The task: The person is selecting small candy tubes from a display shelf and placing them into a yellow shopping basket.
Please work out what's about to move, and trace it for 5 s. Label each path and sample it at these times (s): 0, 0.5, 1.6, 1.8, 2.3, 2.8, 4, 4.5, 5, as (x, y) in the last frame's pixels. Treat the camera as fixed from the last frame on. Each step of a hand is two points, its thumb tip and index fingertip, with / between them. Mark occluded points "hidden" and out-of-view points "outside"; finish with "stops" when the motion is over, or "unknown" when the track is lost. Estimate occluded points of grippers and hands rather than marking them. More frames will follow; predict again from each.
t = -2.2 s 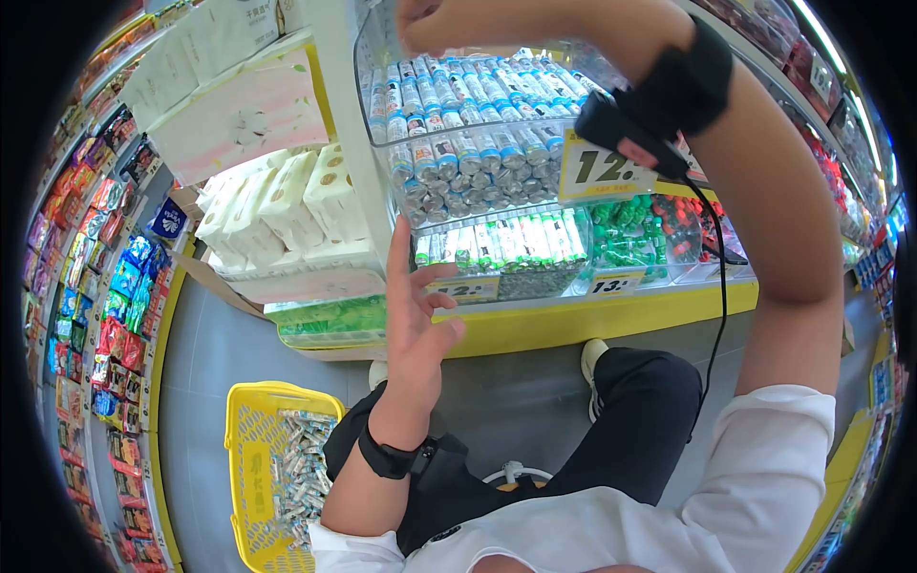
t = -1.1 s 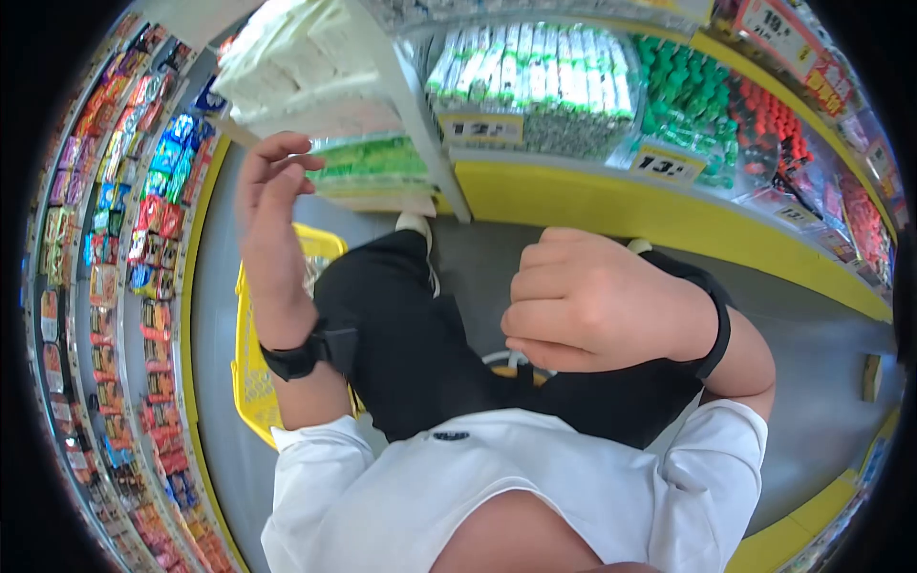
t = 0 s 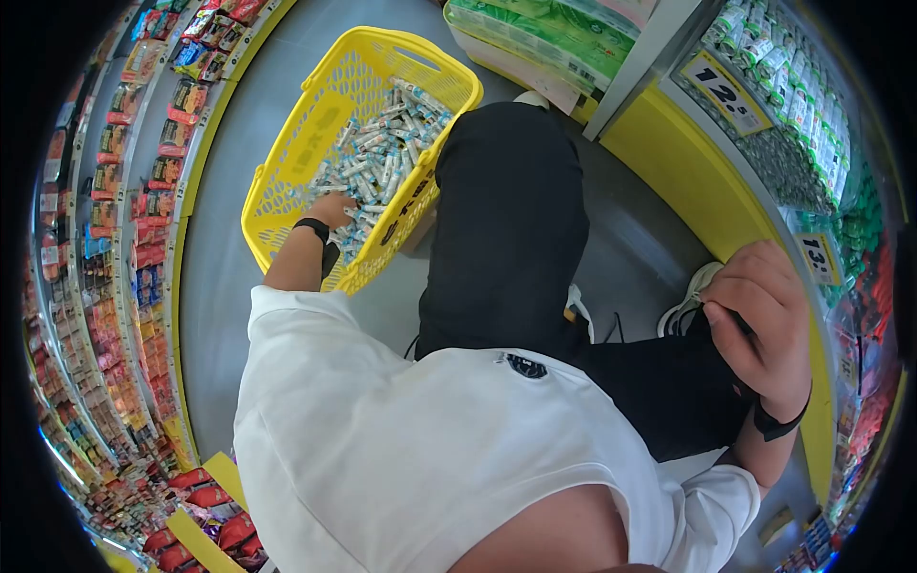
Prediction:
white candy tube with blue ends: hidden hidden (741, 241) (771, 241) (810, 231) (806, 264) hidden hidden hidden
left hand: (345, 221)/(353, 208) (342, 200)/(342, 191) (762, 212)/(758, 210) (794, 211)/(788, 217) (821, 204)/(821, 209) unknown
right hand: (708, 308)/(717, 302) (705, 294)/(714, 285) (717, 306)/(773, 225) (742, 301)/(808, 226) (779, 283)/(847, 226) (769, 325)/(828, 271) unknown

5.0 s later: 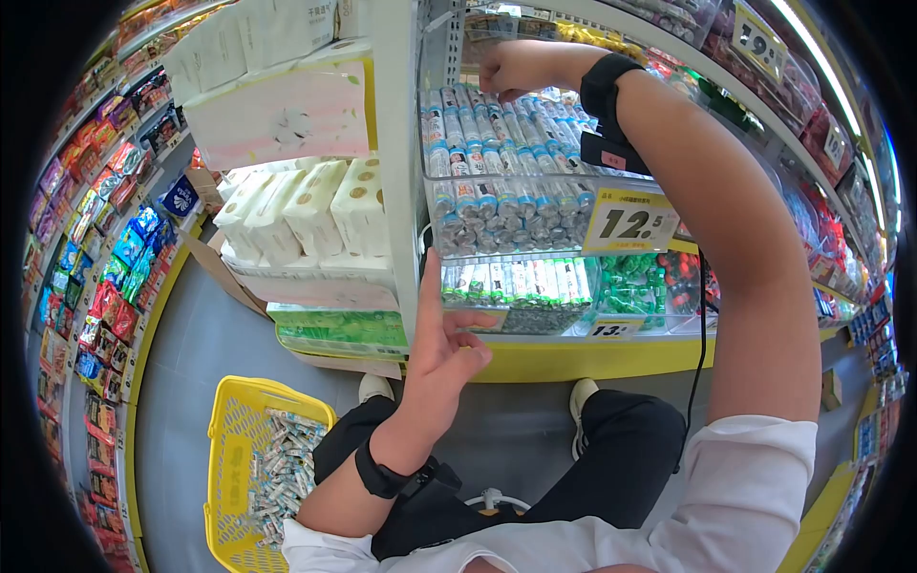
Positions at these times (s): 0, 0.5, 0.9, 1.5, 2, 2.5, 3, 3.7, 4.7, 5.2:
white candy tube with blue ends: hidden hidden hidden hidden hidden hidden hidden hidden (328, 451) (502, 398)
left hand: (481, 359)/(437, 258) (480, 358)/(436, 256) (474, 354)/(431, 258) (465, 351)/(432, 258) (449, 346)/(438, 274) (288, 420)/(298, 415) (306, 511)/(302, 510) (312, 534)/(307, 530) (318, 443)/(321, 431) (509, 385)/(510, 381)
right hand: (483, 92)/(485, 91) (495, 89)/(486, 97) (494, 83)/(489, 84) (523, 182)/(534, 172) (545, 485)/(555, 472) (545, 491)/(550, 483) (535, 495)/(539, 489) (524, 481)/(523, 477) (516, 471)/(509, 463) (517, 448)/(515, 407)

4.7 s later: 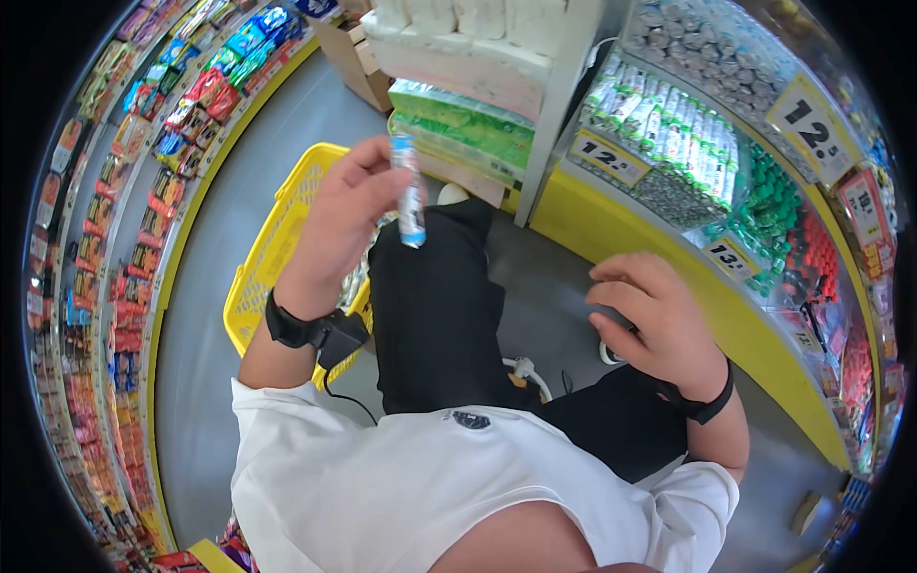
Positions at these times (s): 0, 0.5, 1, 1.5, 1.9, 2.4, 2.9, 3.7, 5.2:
white candy tube with blue ends: (407, 191) (636, 217) (665, 226) (645, 248) (742, 169) outside outside hidden hidden
left hand: (400, 175)/(411, 166) (653, 202)/(649, 207) (667, 184)/(669, 186) (635, 119)/(615, 39) (630, 138)/(612, 48) (631, 146)/(617, 50) (635, 149)/(615, 51) (636, 146)/(617, 51) (625, 147)/(611, 49)
right hand: (601, 321)/(602, 303) (619, 291)/(649, 230) (649, 273)/(684, 222) (635, 309)/(661, 248) (736, 249)/(767, 156) unknown

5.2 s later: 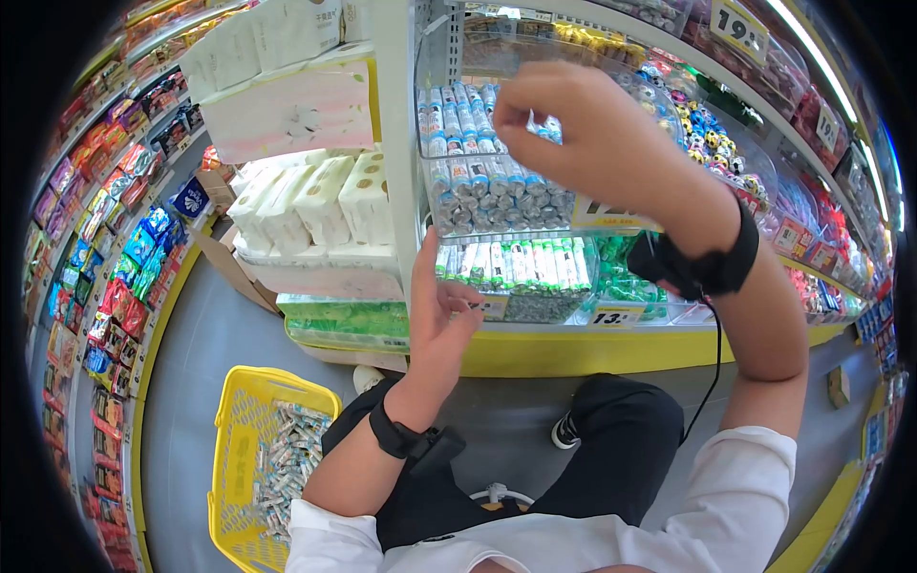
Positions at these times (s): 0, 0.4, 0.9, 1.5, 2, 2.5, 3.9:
left hand: (469, 317)/(430, 236) (468, 315)/(432, 235) (374, 322)/(386, 304) (285, 469)/(286, 474) (312, 523)/(307, 513) (311, 520)/(303, 513) (488, 373)/(484, 347)
right hand: (512, 135)/(513, 125) (539, 400)/(550, 387) (534, 444)/(540, 434) (526, 457)/(523, 451) (510, 445)/(506, 440) (506, 441)/(503, 435) (513, 431)/(492, 382)

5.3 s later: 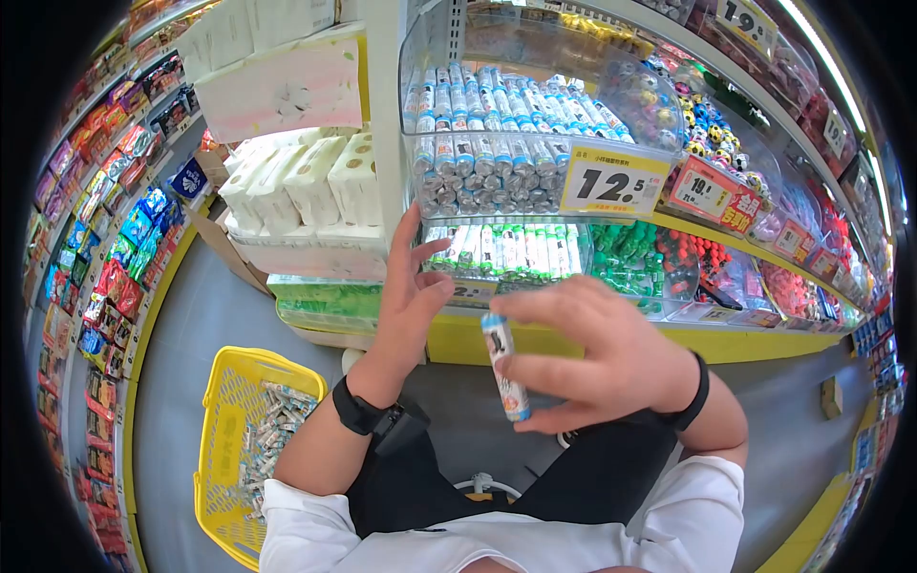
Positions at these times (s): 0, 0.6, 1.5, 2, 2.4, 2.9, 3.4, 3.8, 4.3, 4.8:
white candy tube with blue ends: (504, 367) (499, 69) (506, 71) hidden hidden hidden hidden hidden hidden hidden
left hand: (447, 288)/(413, 207) (444, 290)/(415, 208) (443, 299)/(417, 211) (442, 303)/(417, 211) (442, 304)/(417, 210) (440, 303)/(415, 210) (442, 302)/(414, 210) (446, 298)/(415, 210) (351, 305)/(356, 266) (267, 424)/(270, 426)
right hand: (532, 414)/(513, 365) (500, 101)/(500, 54) (506, 88)/(504, 69) (501, 68)/(501, 75) (497, 69)/(498, 74) (498, 58)/(498, 62) (508, 106)/(516, 99) (518, 390)/(534, 380) (522, 432)/(529, 423) (513, 442)/(520, 434)

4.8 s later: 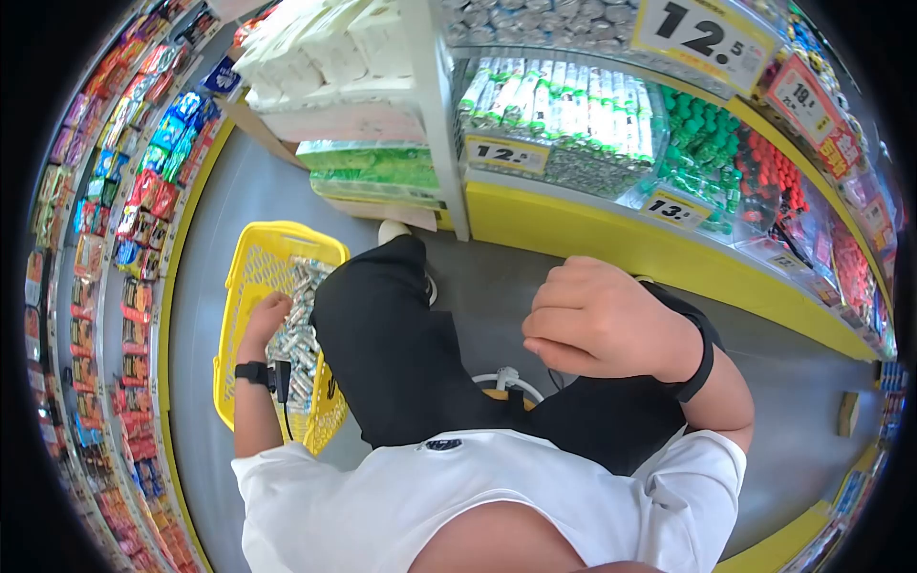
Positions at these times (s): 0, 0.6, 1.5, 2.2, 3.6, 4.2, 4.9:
white candy tube with blue ends: hidden hidden hidden hidden (316, 263) (553, 244) (593, 236)
left hand: (287, 301)/(291, 303) (322, 395)/(323, 388) (323, 390)/(321, 383) (316, 390)/(315, 382) (301, 259)/(298, 246) (560, 206)/(572, 196) (583, 173)/(592, 174)
right hand: (538, 345)/(548, 336) (529, 329)/(531, 321) (533, 321)/(541, 313) (541, 324)/(544, 313) (538, 323)/(550, 312) (568, 287)/(575, 245) (583, 285)/(603, 229)

